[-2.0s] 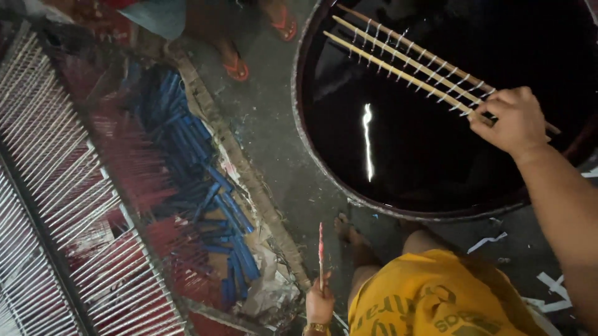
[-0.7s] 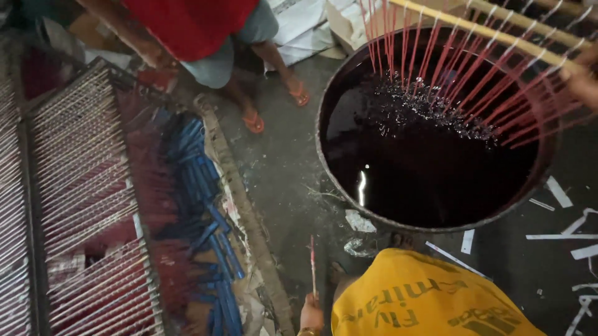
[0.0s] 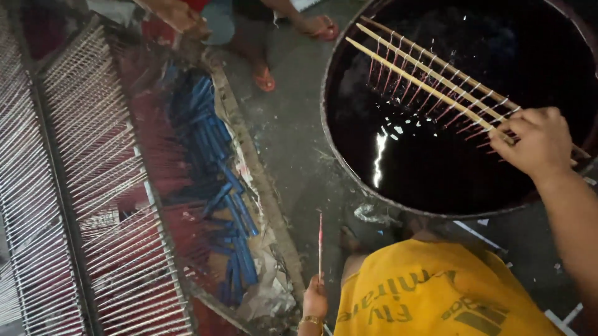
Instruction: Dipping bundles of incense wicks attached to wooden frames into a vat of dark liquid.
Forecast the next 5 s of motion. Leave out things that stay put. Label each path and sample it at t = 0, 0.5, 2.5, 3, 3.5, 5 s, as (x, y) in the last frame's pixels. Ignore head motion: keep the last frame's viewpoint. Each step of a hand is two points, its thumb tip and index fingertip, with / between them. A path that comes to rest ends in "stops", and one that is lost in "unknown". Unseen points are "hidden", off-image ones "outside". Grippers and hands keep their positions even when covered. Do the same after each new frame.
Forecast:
bundle of three wooden rods with red wicks: (441, 82) (436, 91) hidden hidden (89, 168) (102, 214)
thin stick with red-coated tip: (320, 245) (316, 260) (275, 275) outside outside (116, 325)
left hand: (320, 280)/(323, 273) (318, 299)/(321, 288) (278, 304)/(284, 298) outside outside outside/(136, 332)
right hand: (495, 129)/(498, 129) (480, 138)/(484, 135) unknown

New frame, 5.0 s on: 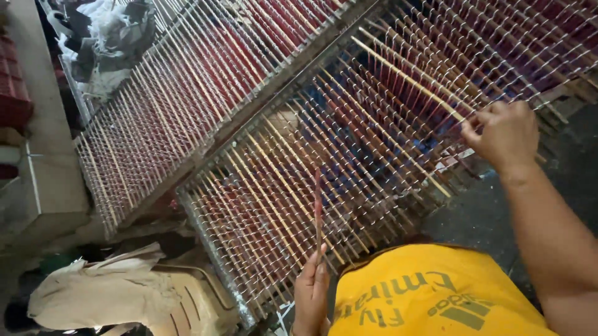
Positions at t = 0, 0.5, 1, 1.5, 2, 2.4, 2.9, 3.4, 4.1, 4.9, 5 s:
bundle of three wooden rods with red wicks: (425, 79) (415, 86) (413, 91) (419, 99) stops
thin stick with red-coated tip: (318, 211) (323, 217) (325, 218) (331, 211) (335, 210) stops
left hand: (321, 264)/(323, 246) (326, 271)/(329, 254) (329, 267)/(332, 251) (337, 259)/(338, 244) (340, 259)/(340, 242) (340, 261)/(340, 244) (340, 262)/(340, 246) stops
right hand: (465, 123)/(477, 123) (451, 129)/(464, 126) (444, 135)/(455, 135) (511, 127)/(511, 121) (516, 127)/(507, 113) (519, 126)/(512, 114) (508, 135)/(503, 118) (514, 131)/(504, 118) (509, 128)/(505, 122) (503, 125)/(502, 117) (504, 126)/(503, 114)

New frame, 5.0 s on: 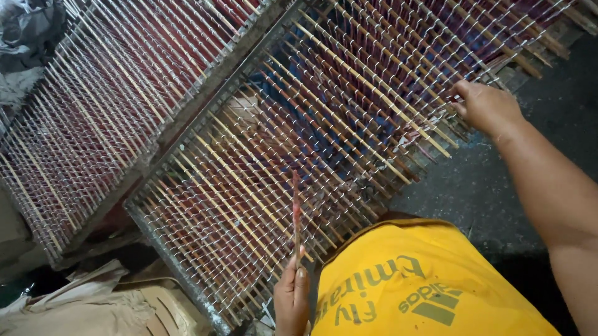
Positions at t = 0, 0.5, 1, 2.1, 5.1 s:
thin stick with red-coated tip: (296, 214) (296, 214) (297, 211) (292, 210) outside
left hand: (302, 270)/(304, 251) (302, 269)/(303, 249) (302, 267)/(302, 248) (297, 268)/(300, 248) outside
right hand: (456, 105)/(454, 92) (466, 111)/(464, 101) (474, 110)/(465, 98) (450, 106)/(439, 94) unknown

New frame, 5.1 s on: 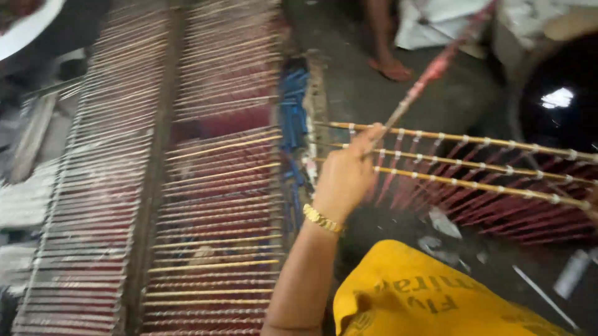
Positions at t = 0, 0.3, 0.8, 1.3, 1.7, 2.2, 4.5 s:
bundle of three wooden rods with red wicks: hidden (544, 164) outside outside outside outside outside
thin stick with red-coated tip: (433, 72) (494, 102) (380, 147) (381, 173) (406, 175) (406, 186) outside
left hand: (369, 152)/(385, 126) (476, 169)/(476, 138) (360, 187)/(372, 166) (367, 191)/(359, 196) (397, 193)/(399, 195) (401, 203)/(399, 207) outside

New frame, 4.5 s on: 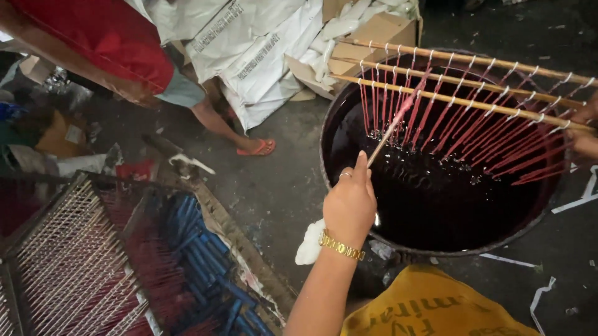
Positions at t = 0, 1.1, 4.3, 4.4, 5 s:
bundle of three wooden rods with red wicks: (462, 89) (414, 140) hidden (85, 318) outside
thin stick with red-coated tip: (400, 114) (326, 231) outside outside outside
white lump of wax: (311, 243) hidden outside outside outside
left hand: (367, 176)/(361, 155) (331, 277)/(328, 260) outside outside outside
right hand: (563, 133)/(550, 142) (462, 180)/(464, 174) unknown

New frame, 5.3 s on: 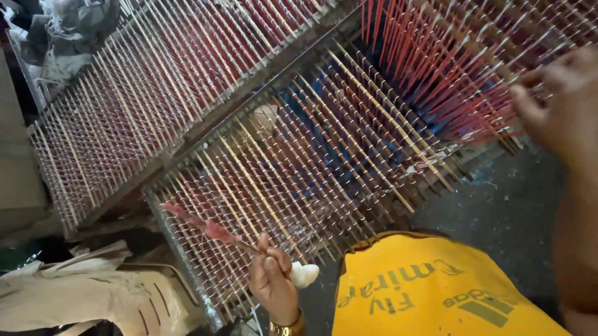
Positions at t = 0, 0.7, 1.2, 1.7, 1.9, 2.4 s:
bundle of three wooden rods with red wicks: (477, 51) (422, 76) (416, 91) (419, 90) (416, 95) (416, 95)
thin stick with red-coated tip: (213, 230) (237, 232) (243, 228) (247, 217) (252, 213) (253, 211)
white lump of wax: (304, 273) (318, 288) (324, 289) (328, 280) (329, 277) (332, 277)
left hand: (268, 259)/(262, 237) (285, 267)/(276, 245) (289, 264)/(283, 243) (292, 255)/(285, 233) (295, 250)/(289, 229) (299, 251)/(293, 230)
right hand: (513, 87)/(521, 81) (445, 128)/(456, 125) (433, 135)/(443, 130) (449, 129)/(453, 129) (496, 129)/(498, 112) (499, 123)/(492, 116)

